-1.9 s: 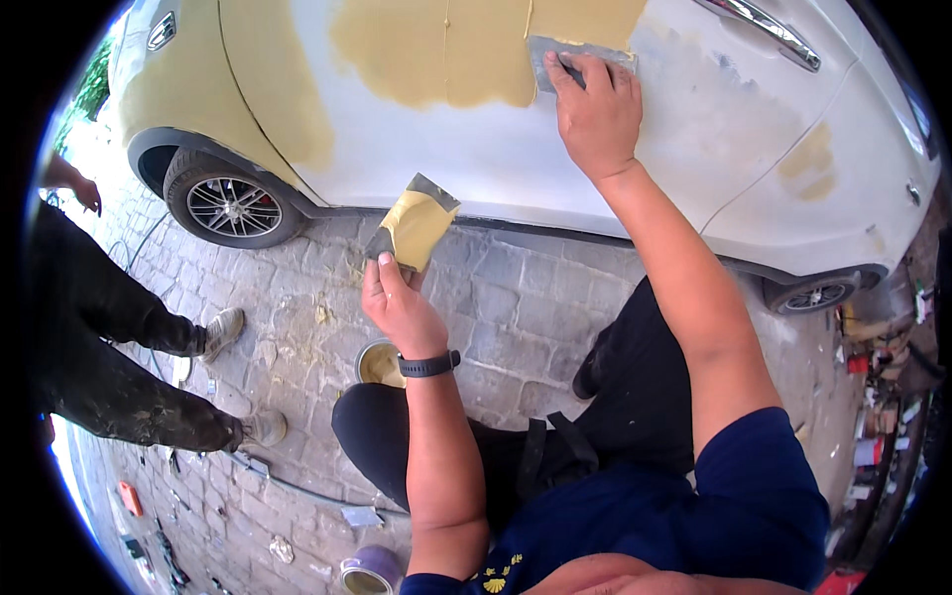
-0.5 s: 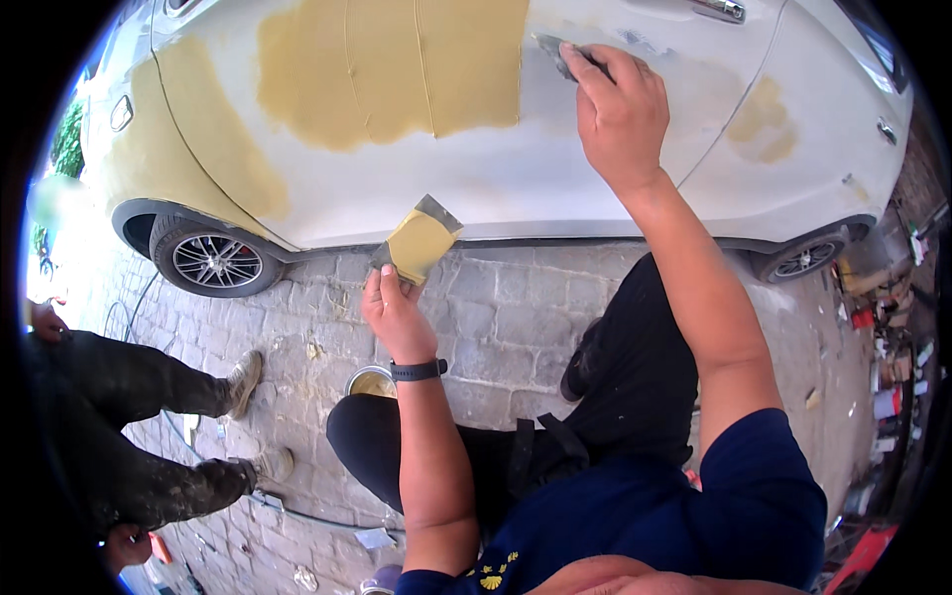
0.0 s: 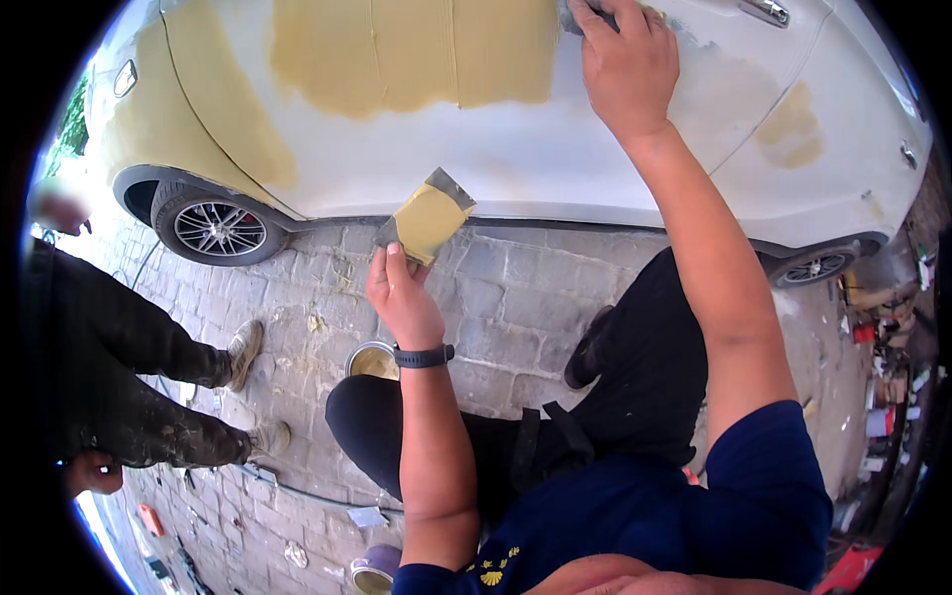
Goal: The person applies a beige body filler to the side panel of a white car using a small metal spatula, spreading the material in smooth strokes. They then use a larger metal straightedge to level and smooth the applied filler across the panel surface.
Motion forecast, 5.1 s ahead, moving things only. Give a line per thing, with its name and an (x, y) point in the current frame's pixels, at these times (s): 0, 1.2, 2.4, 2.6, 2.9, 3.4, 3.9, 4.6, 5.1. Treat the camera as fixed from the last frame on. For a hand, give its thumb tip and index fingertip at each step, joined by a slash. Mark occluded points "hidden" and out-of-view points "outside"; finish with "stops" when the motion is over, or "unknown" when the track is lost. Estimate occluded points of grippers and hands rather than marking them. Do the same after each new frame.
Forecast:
small metal putty spatula: (580, 15) (482, 246) (622, 93) (597, 138) (549, 177) (571, 213) (715, 45) (557, 208) (548, 217)
long rectangular metal scraper plate: (427, 217) (452, 225) (440, 218) (441, 217) (488, 200) (503, 173) (497, 178) (511, 155) (516, 158)
left hand: (389, 247)/(406, 243) (414, 241)/(431, 242) (398, 244)/(411, 242) (403, 241)/(418, 243) (444, 223)/(458, 227) (456, 200)/(473, 200) (451, 203)/(465, 202) (461, 176)/(476, 181) (472, 181)/(485, 186)
right hand: (593, 30)/(577, 4) (503, 264)/(475, 250) (614, 108)/(602, 91) (597, 153)/(584, 136) (572, 195)/(556, 171) (584, 220)/(564, 206) (711, 62)/(703, 38) (577, 198)/(567, 188) (567, 198)/(553, 196)

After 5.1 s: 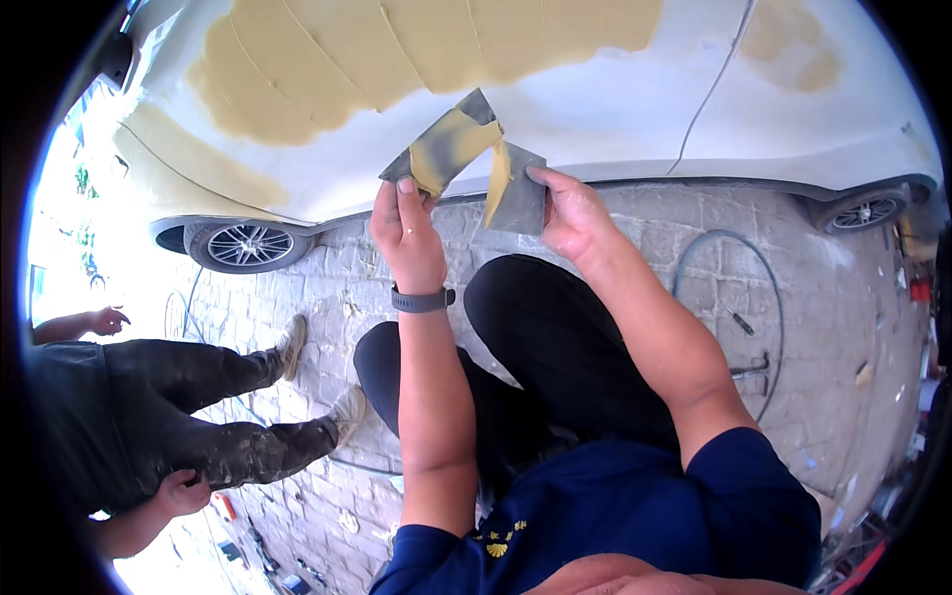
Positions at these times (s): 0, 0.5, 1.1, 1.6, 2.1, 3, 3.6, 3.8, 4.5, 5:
small metal putty spatula: (515, 189) (515, 190) (539, 135) (515, 161) (579, 137) (527, 127) outside outside outside (620, 46)
long rectangular metal scraper plate: (445, 144) (446, 144) (448, 149) (464, 126) (459, 122) (473, 155) (442, 166) (441, 167) (436, 171) (438, 179)
left hand: (402, 180)/(419, 180) (408, 185)/(422, 194) (398, 181)/(412, 203) (408, 168)/(425, 174) (403, 157)/(419, 179) (474, 175)/(480, 199) (395, 193)/(409, 202) (396, 193)/(407, 201) (390, 199)/(401, 199) (392, 208)/(402, 205)
right hand: (530, 166)/(519, 165) (532, 168)/(522, 163) (551, 128)/(541, 114) (537, 137)/(515, 129) (606, 126)/(588, 111) (547, 99)/(528, 93) outside outside outside (613, 66)/(596, 48)

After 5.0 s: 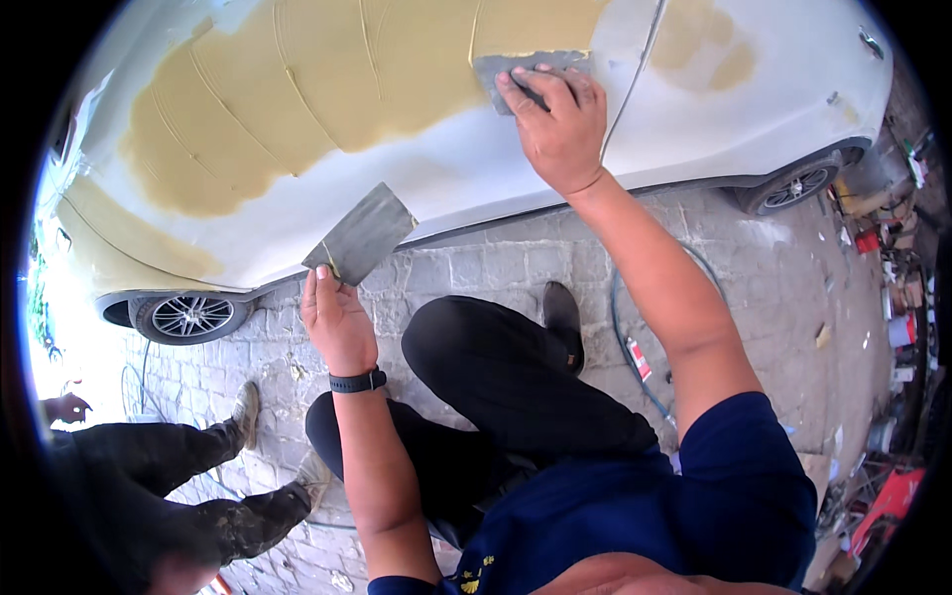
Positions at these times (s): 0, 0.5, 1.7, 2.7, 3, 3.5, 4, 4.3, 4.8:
small metal putty spatula: (528, 77) (594, 28) (622, 153) (636, 120) outside (628, 43) (602, 120) outside (625, 85)
long rectangular metal scraper plate: (361, 235) (367, 228) (535, 224) (522, 223) (507, 224) (498, 219) (501, 217) (513, 208) (523, 208)
left hand: (321, 270)/(330, 266) (322, 264)/(332, 260) (471, 209)/(485, 207) (489, 236)/(483, 241) (458, 243)/(470, 268) (441, 240)/(455, 246) (444, 238)/(459, 246) (453, 229)/(470, 238) (464, 229)/(477, 235)
right hand: (523, 98)/(504, 83) (593, 51)/(567, 28) (651, 163)/(640, 124) (648, 113)/(636, 96) (655, 1)/outside (625, 60)/(604, 41) (600, 138)/(583, 120) (652, 15)/outside (612, 104)/(598, 87)

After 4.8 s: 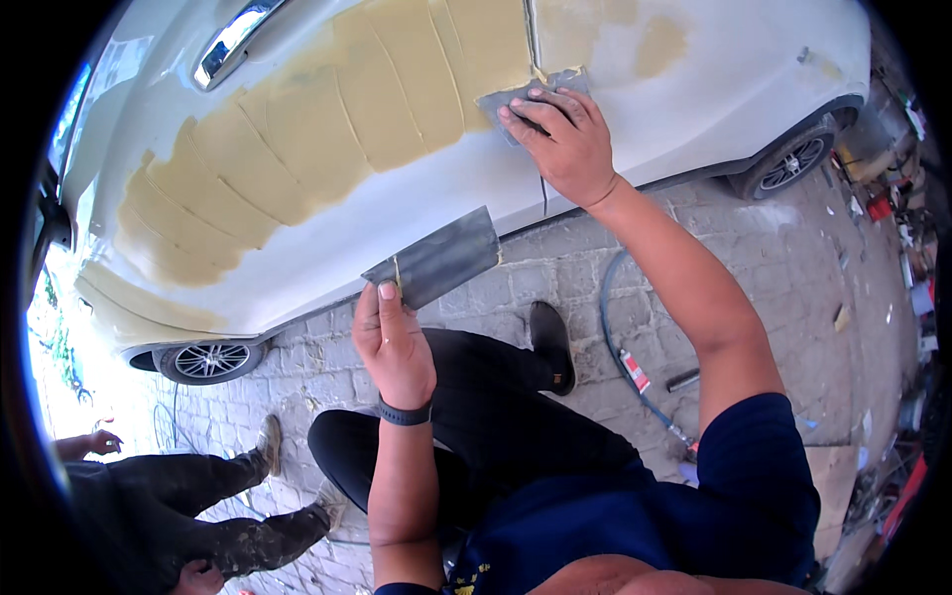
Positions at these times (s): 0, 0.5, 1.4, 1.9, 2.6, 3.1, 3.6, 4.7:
small metal putty spatula: (533, 103) (463, 7) outside (486, 156) (432, 34) (480, 64) (509, 91) (421, 51)
long rectangular metal scraper plate: (437, 257) (433, 267) (384, 278) (353, 298) (349, 314) (349, 310) (355, 310) (336, 307)
left hand: (383, 287)/(397, 291) (379, 296)/(397, 309) (342, 308)/(362, 322) (320, 322)/(335, 313) (312, 340)/(320, 330) (309, 339)/(319, 335) (315, 337)/(323, 333) (296, 329)/(304, 314)
right hand: (525, 126)/(502, 114) (472, 13)/outside (480, 10)/outside (498, 166)/(466, 154) (447, 61)/(407, 50) (482, 88)/(453, 77) (503, 114)/(480, 104) (438, 79)/(390, 66)

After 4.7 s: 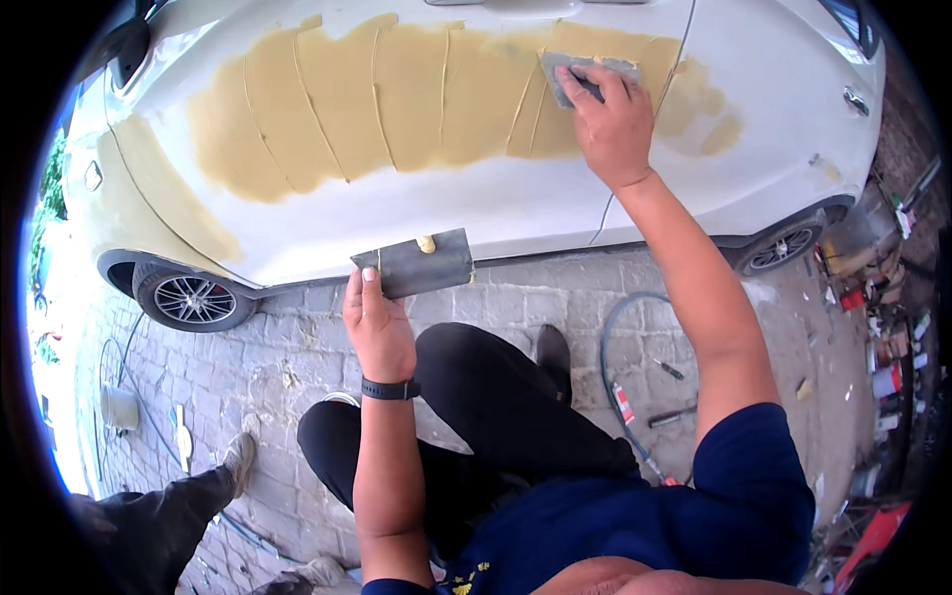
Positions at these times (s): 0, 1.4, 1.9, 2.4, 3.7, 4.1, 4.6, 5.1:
small metal putty spatula: (586, 77) (483, 35) (486, 181) (559, 77) (570, 122) (418, 23) (427, 135) (464, 55)
long rectangular metal scraper plate: (416, 263) (393, 262) (381, 264) (392, 264) (398, 265) (377, 265) (359, 272) (375, 271)
left hand: (366, 272)/(377, 261) (346, 271)/(360, 260) (331, 277)/(349, 263) (344, 273)/(364, 269) (356, 272)/(370, 261) (333, 276)/(350, 267) (316, 285)/(334, 275) (331, 281)/(347, 271)
right hand: (585, 103)/(561, 76) (498, 62)/(469, 39) (482, 191)/(464, 177) (552, 102)/(529, 80) (577, 138)/(563, 115) (434, 44)/(411, 24) (431, 163)/(406, 149) (472, 76)/(446, 56)

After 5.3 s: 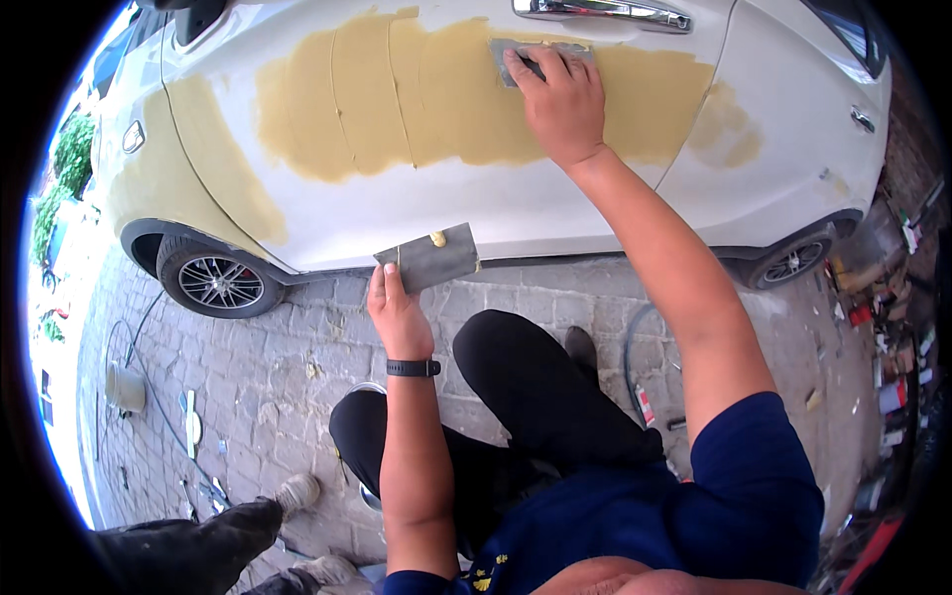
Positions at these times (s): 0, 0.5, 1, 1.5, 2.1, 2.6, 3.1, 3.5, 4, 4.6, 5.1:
small metal putty spatula: (535, 62) (566, 145) (567, 126) (630, 64) (662, 122) (675, 107) (593, 201) (462, 221) (290, 36) (399, 43) (434, 164)
long rectangular metal scraper plate: (430, 257) (426, 258) (430, 257) (432, 254) (435, 258) (433, 260) (470, 262) (377, 258) (340, 255) (349, 259) (350, 264)
left hand: (383, 266)/(397, 257) (383, 266)/(396, 256) (387, 264)/(399, 252) (390, 262)/(402, 251) (390, 262)/(400, 254) (394, 262)/(398, 255) (424, 256)/(437, 246) (334, 274)/(345, 256) (307, 282)/(316, 265) (311, 284)/(325, 270) (309, 288)/(325, 271)
right hand: (531, 79)/(511, 60) (569, 160)/(549, 140) (564, 149)/(547, 132) (629, 85)/(613, 62) (659, 142)/(648, 120) (676, 128)/(659, 108) (599, 219)/(585, 198) (469, 200)/(450, 192) (320, 35)/(305, 30) (418, 57)/(392, 43) (461, 165)/(437, 151)

